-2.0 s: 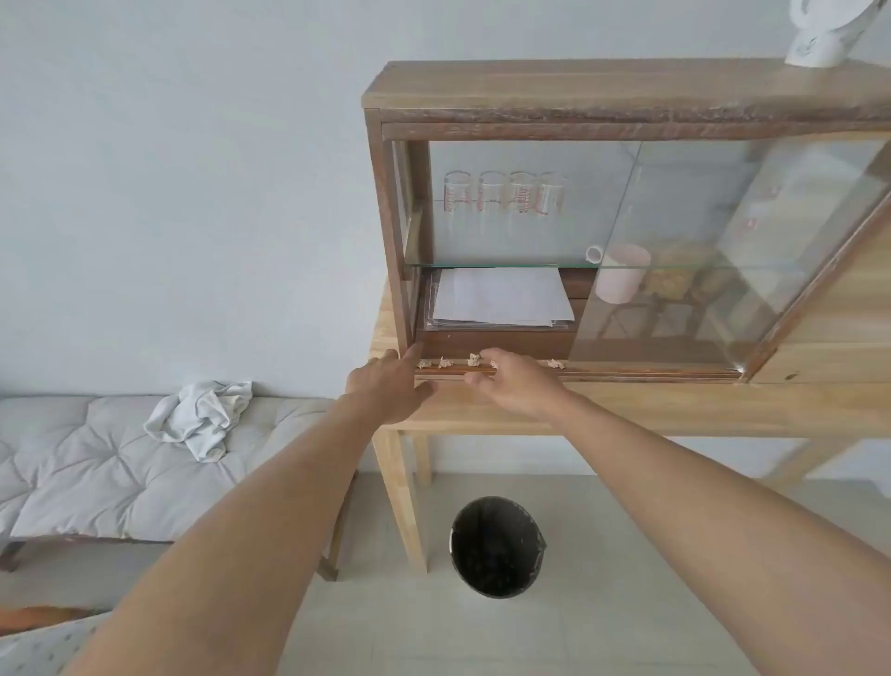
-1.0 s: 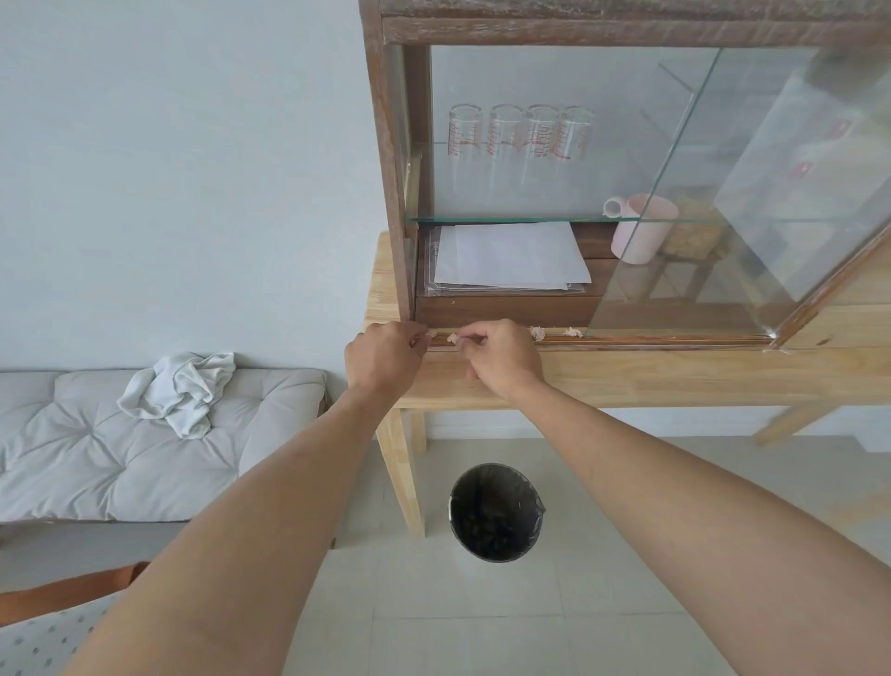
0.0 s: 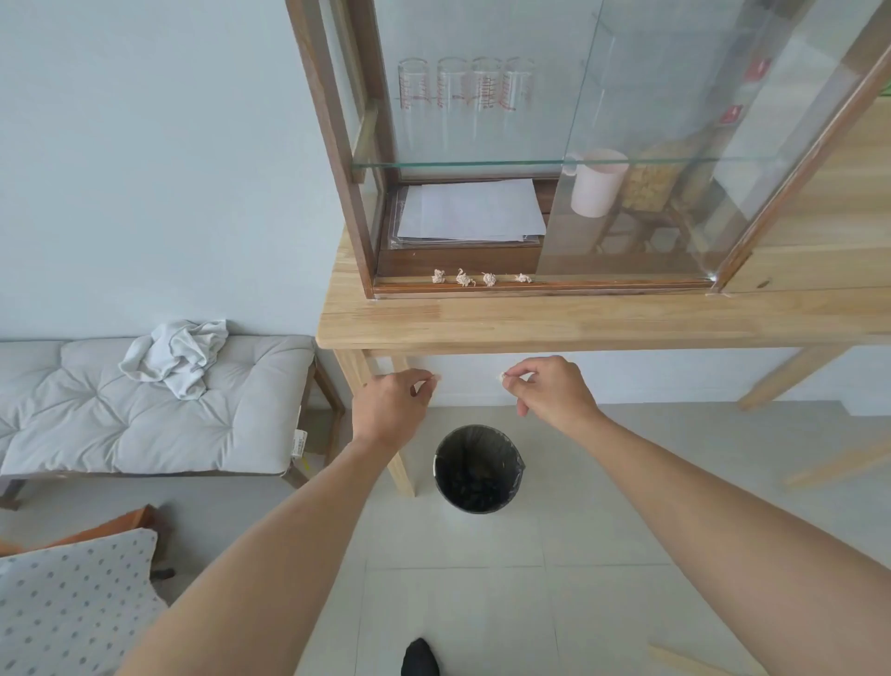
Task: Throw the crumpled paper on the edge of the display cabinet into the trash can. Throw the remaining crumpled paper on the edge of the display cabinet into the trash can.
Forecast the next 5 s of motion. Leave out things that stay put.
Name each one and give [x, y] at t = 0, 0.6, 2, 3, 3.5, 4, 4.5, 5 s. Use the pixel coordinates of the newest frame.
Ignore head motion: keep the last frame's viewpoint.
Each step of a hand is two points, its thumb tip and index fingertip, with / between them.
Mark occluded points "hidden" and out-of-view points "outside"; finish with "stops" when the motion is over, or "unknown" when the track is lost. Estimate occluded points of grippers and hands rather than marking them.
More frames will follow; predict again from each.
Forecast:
small crumpled paper ball: [434, 378] [470, 410] hidden hidden hidden hidden hidden hidden
small crumpled paper ball: [503, 376] [501, 415] hidden hidden hidden hidden hidden hidden
small crumpled paper ball: [439, 276] [439, 276] [439, 276] [442, 278] [444, 280] [441, 315] [455, 373] [462, 417]
small crumpled paper ball: [464, 279] [464, 279] [464, 279] [464, 279] [468, 277] [481, 309] [496, 373] [504, 419]
left hand: [432, 376]/[433, 372] [463, 406]/[467, 414] [466, 376]/[457, 358] [438, 277]/[432, 259] [435, 272]/[436, 269] [442, 306]/[443, 310] [453, 370]/[453, 370] [458, 407]/[462, 411]
right hand: [504, 374]/[504, 385] [504, 412]/[506, 425] [507, 371]/[508, 374] [461, 274]/[463, 263] [471, 279]/[469, 280] [485, 311]/[483, 313] [497, 374]/[496, 376] [505, 421]/[506, 427]

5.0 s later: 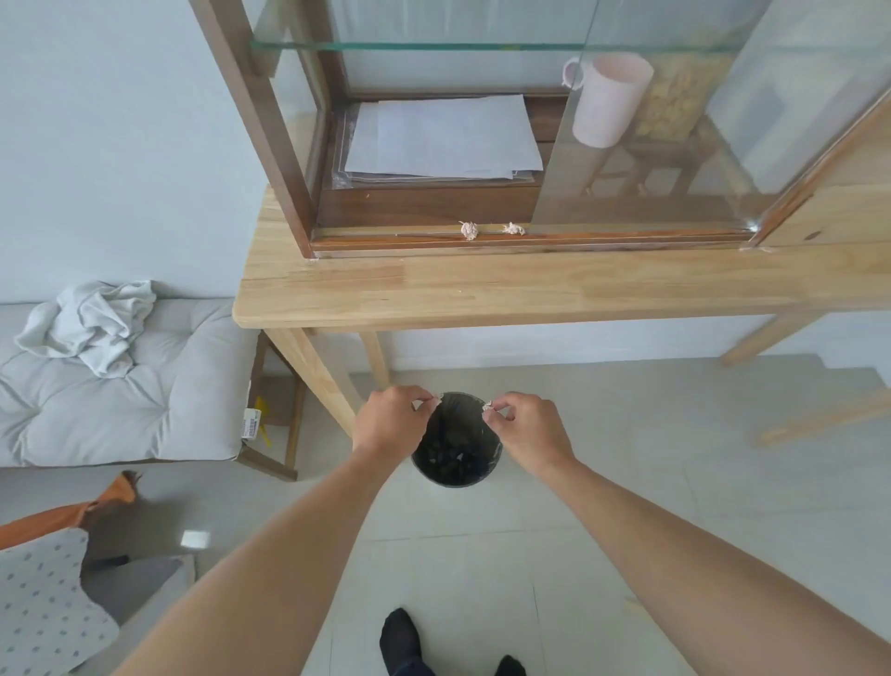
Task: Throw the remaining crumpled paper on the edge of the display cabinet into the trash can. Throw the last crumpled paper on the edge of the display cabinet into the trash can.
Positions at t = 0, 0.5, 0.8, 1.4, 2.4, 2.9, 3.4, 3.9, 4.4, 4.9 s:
small crumpled paper ball: [469, 230] [469, 230] [469, 230] [469, 230] [469, 230] [461, 229] [452, 277] [451, 358] [434, 391] [441, 411]
small crumpled paper ball: [514, 229] [514, 229] [514, 229] [514, 229] [514, 229] [511, 229] [506, 278] [506, 353] [488, 394] [457, 416]
left hand: [431, 393]/[437, 397] [428, 395]/[428, 385] [415, 403]/[415, 392] [399, 369]/[397, 349] [477, 228]/[477, 205] [470, 231]/[469, 223] [459, 275]/[453, 265] [461, 351]/[456, 343] [446, 388]/[446, 381] [445, 387]/[439, 368]
right hand: [488, 407]/[489, 414] [479, 401]/[486, 392] [483, 402]/[489, 393] [507, 341]/[513, 331] [517, 229]/[515, 211] [519, 226]/[515, 232] [512, 277]/[507, 284] [512, 353]/[508, 358] [491, 390]/[492, 401] [481, 389]/[481, 383]

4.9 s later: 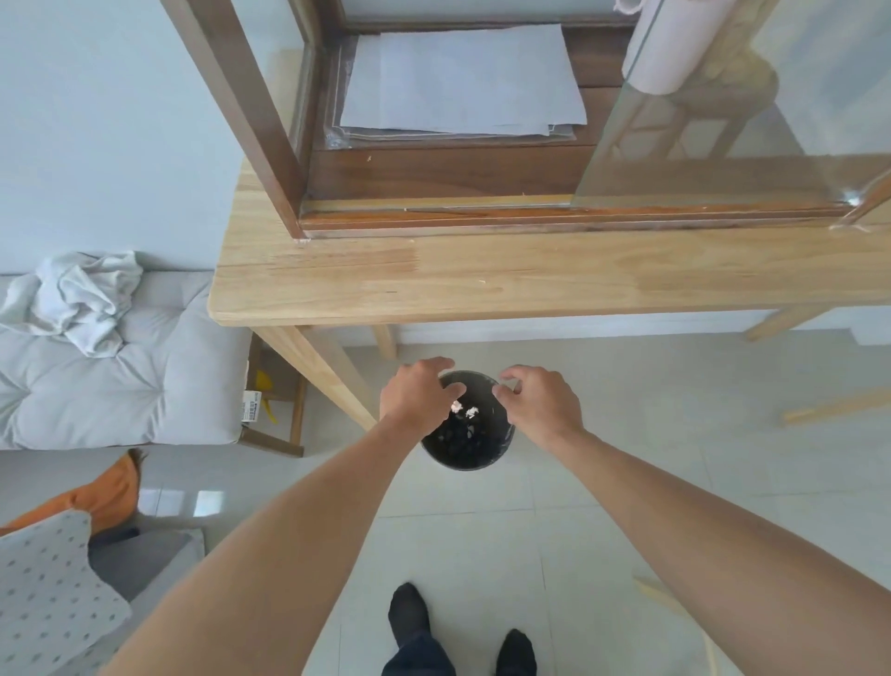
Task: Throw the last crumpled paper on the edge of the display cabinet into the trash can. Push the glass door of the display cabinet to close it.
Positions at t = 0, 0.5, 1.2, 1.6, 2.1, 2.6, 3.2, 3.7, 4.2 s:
sliding glass cabinet door: [780, 28] [780, 28] [780, 28] [780, 28] outside outside [524, 5] [479, 14] [470, 11]
left hand: [460, 381]/[452, 357] [454, 381]/[439, 356] [410, 250]/[379, 209] [315, 111]/[251, 102] [340, 133]/outside [351, 165]/outside [348, 163]/outside [345, 164]/outside [331, 174]/outside
right hand: [500, 383]/[499, 376] [515, 382]/[518, 366] [601, 238]/[598, 193] [694, 106]/[721, 14] [791, 74]/outside [719, 55]/outside [445, 52]/outside [384, 58]/outside [362, 41]/outside

